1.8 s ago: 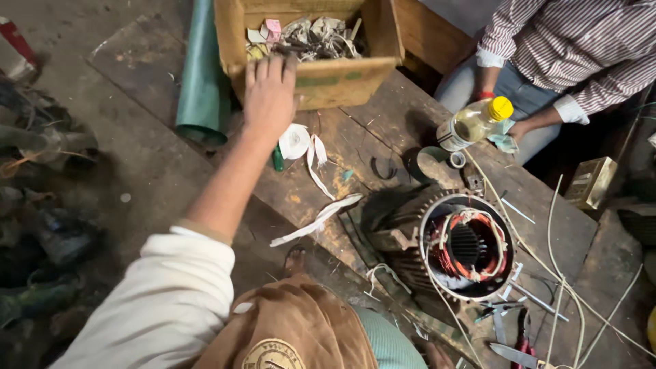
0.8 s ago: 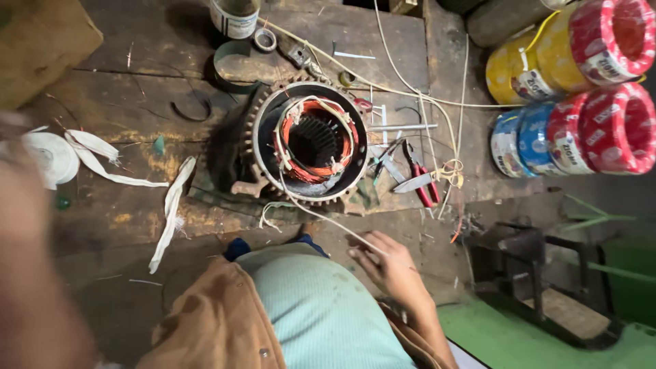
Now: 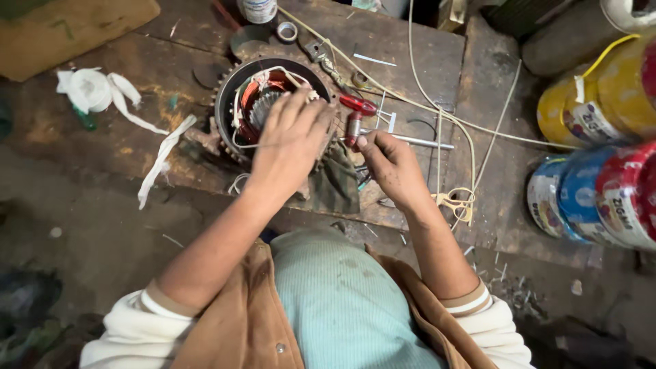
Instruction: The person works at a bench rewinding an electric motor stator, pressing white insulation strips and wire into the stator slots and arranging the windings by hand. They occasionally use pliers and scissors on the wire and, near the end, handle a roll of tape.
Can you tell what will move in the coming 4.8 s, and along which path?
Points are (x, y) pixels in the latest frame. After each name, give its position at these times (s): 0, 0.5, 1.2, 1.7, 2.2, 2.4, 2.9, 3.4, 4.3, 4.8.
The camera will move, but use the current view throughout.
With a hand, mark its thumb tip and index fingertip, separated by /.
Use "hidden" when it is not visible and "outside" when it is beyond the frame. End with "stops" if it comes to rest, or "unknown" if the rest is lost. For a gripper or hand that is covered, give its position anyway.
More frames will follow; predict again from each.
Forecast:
brass-handled scissors: (449, 202) (449, 202) (449, 202) (449, 202) (449, 202) (449, 202) (449, 202) (449, 202) (449, 202) (435, 208)
white insulation sleeve: (496, 133) (496, 133) (496, 133) (498, 155) (504, 115) (501, 127) (509, 211) (415, 198) (337, 173) (462, 184)
thin copper lead wire: hidden (346, 144) (329, 189) (306, 193) (317, 195) (320, 195) hidden hidden hidden hidden
left hand: (321, 132)/(328, 106) (306, 133)/(315, 122) (329, 197)/(326, 190) (306, 210)/(303, 204) (315, 215)/(311, 208) (320, 215)/(317, 208) (350, 206)/(349, 198) (343, 217)/(347, 210) (334, 230)/(351, 220) (413, 194)/(411, 183)
right hand: (360, 142)/(360, 155) (373, 166)/(371, 158) (340, 210)/(333, 200) (484, 187)/(489, 176) (485, 148)/(501, 149) (515, 182)/(526, 172) (538, 256)/(536, 239) (470, 220)/(470, 218) (361, 237)/(365, 235) (464, 223)/(464, 210)

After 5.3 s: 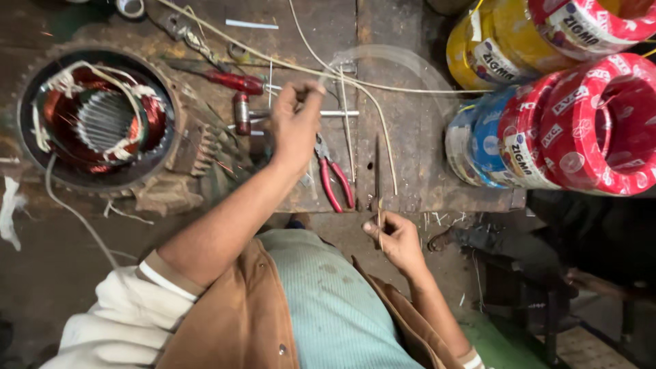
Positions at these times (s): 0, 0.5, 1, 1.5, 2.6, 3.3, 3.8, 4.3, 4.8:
brass-handled scissors: (379, 200) (358, 188) (366, 191) (331, 191) stops
white insulation sleeve: (384, 53) (408, 123) (403, 94) stops
white insulation sleeve: hidden hidden hidden (417, 107) (354, 56) (541, 208) (545, 221) (530, 252) (496, 182)
thin copper lead wire: hidden hidden hidden hidden hidden (365, 195) (382, 218) (373, 217) (317, 157)
left hand: (325, 96)/(325, 97) (345, 159)/(342, 151) (368, 225)/(380, 218) (177, 119)/(177, 101) (259, 152)/(261, 135) (330, 199)/(339, 187) (352, 231)/(367, 212) (352, 229)/(363, 210) (283, 153)/(287, 141)
right hand: (364, 226)/(371, 231) (357, 215)/(369, 228) (376, 193)/(362, 190) (363, 154)/(341, 156) (314, 168)/(311, 170) (436, 202)/(430, 192) (417, 221)/(432, 206) (398, 221)/(417, 215) (364, 172)/(363, 162)

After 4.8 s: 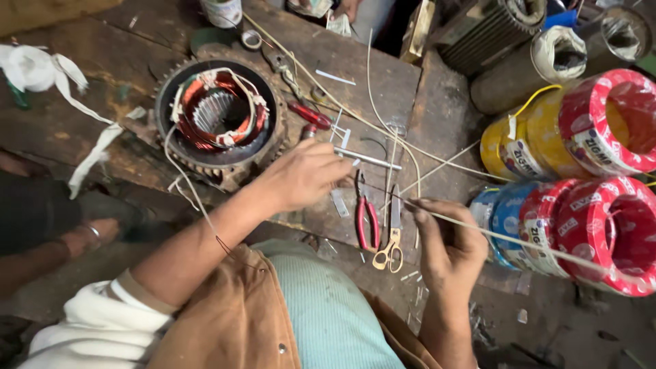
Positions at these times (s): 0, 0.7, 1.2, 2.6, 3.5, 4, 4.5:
white insulation sleeve: (523, 244) (385, 136) (318, 130) (295, 127) stops
thin copper lead wire: (379, 190) (319, 129) (422, 170) hidden hidden hidden hidden
left hand: (350, 180)/(358, 171) (289, 132)/(301, 120) (312, 154)/(333, 131) (232, 143)/(210, 115) (194, 129)/(200, 117) (240, 166)/(248, 157) (212, 69)/(210, 60)
right hand: (416, 210)/(418, 202) (321, 133)/(323, 135) (364, 151)/(366, 145) (334, 239)/(328, 226) (240, 152)/(240, 142) (339, 222)/(334, 219) (501, 337)/(494, 331)

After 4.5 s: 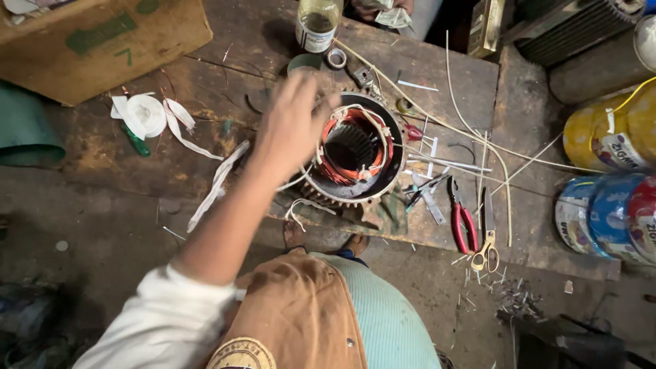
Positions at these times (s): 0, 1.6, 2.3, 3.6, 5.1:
right hand: (623, 331)/(611, 325) (296, 123)/(304, 105) (378, 223)/(384, 206) (426, 259)/(433, 239) (419, 155)/(410, 116)

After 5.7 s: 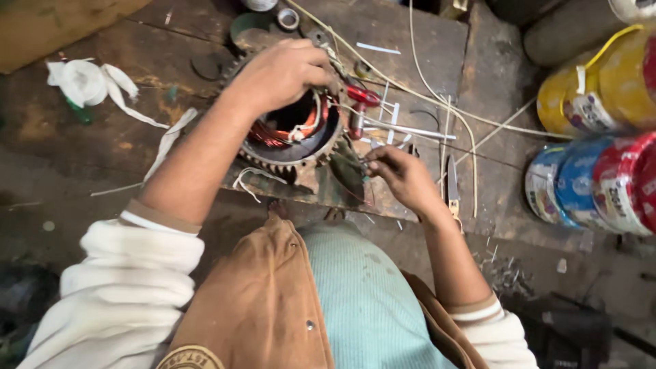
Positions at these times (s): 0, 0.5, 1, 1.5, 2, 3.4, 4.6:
white insulation sleeve: (497, 129) (497, 129) (497, 129) (497, 129) (497, 129) (507, 132) (403, 171)
left hand: (310, 84)/(328, 83) (292, 69)/(311, 62) (293, 69)/(311, 70) (291, 67)/(310, 63) (299, 64)/(303, 53) unknown
right hand: (372, 164)/(368, 160) (376, 153)/(373, 145) (366, 153)/(365, 151) (386, 150)/(385, 150) (383, 105)/(381, 98) (444, 192)/(444, 182) (437, 204)/(436, 189)

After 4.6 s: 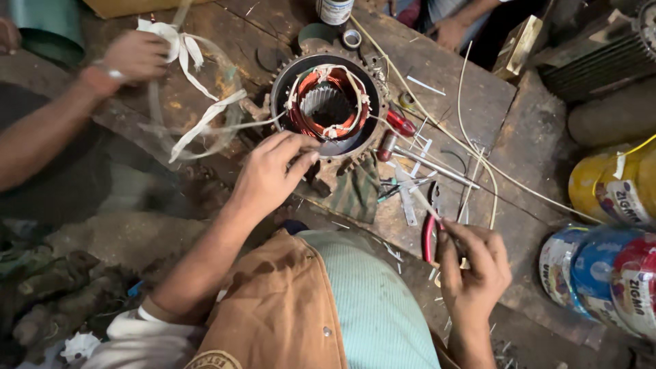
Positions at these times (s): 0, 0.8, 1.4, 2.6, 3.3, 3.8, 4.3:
brass-handled scissors: (464, 220) (464, 220) (464, 220) (454, 272) (436, 252) (430, 265) (432, 266)
white insulation sleeve: (422, 200) (361, 171) (370, 190) (513, 225) (470, 182) (469, 216) (473, 212)
left hand: (313, 156)/(312, 144) (323, 159)/(341, 148) (333, 160)/(345, 156) (452, 226)/(448, 222) (421, 202)/(415, 197) (425, 218)/(421, 212) (425, 223)/(419, 216)
right hand: (448, 239)/(452, 223) (377, 201)/(377, 186) (398, 239)/(401, 231) (441, 295)/(442, 295) (432, 278)/(424, 277) (418, 284)/(427, 286) (422, 286)/(433, 295)

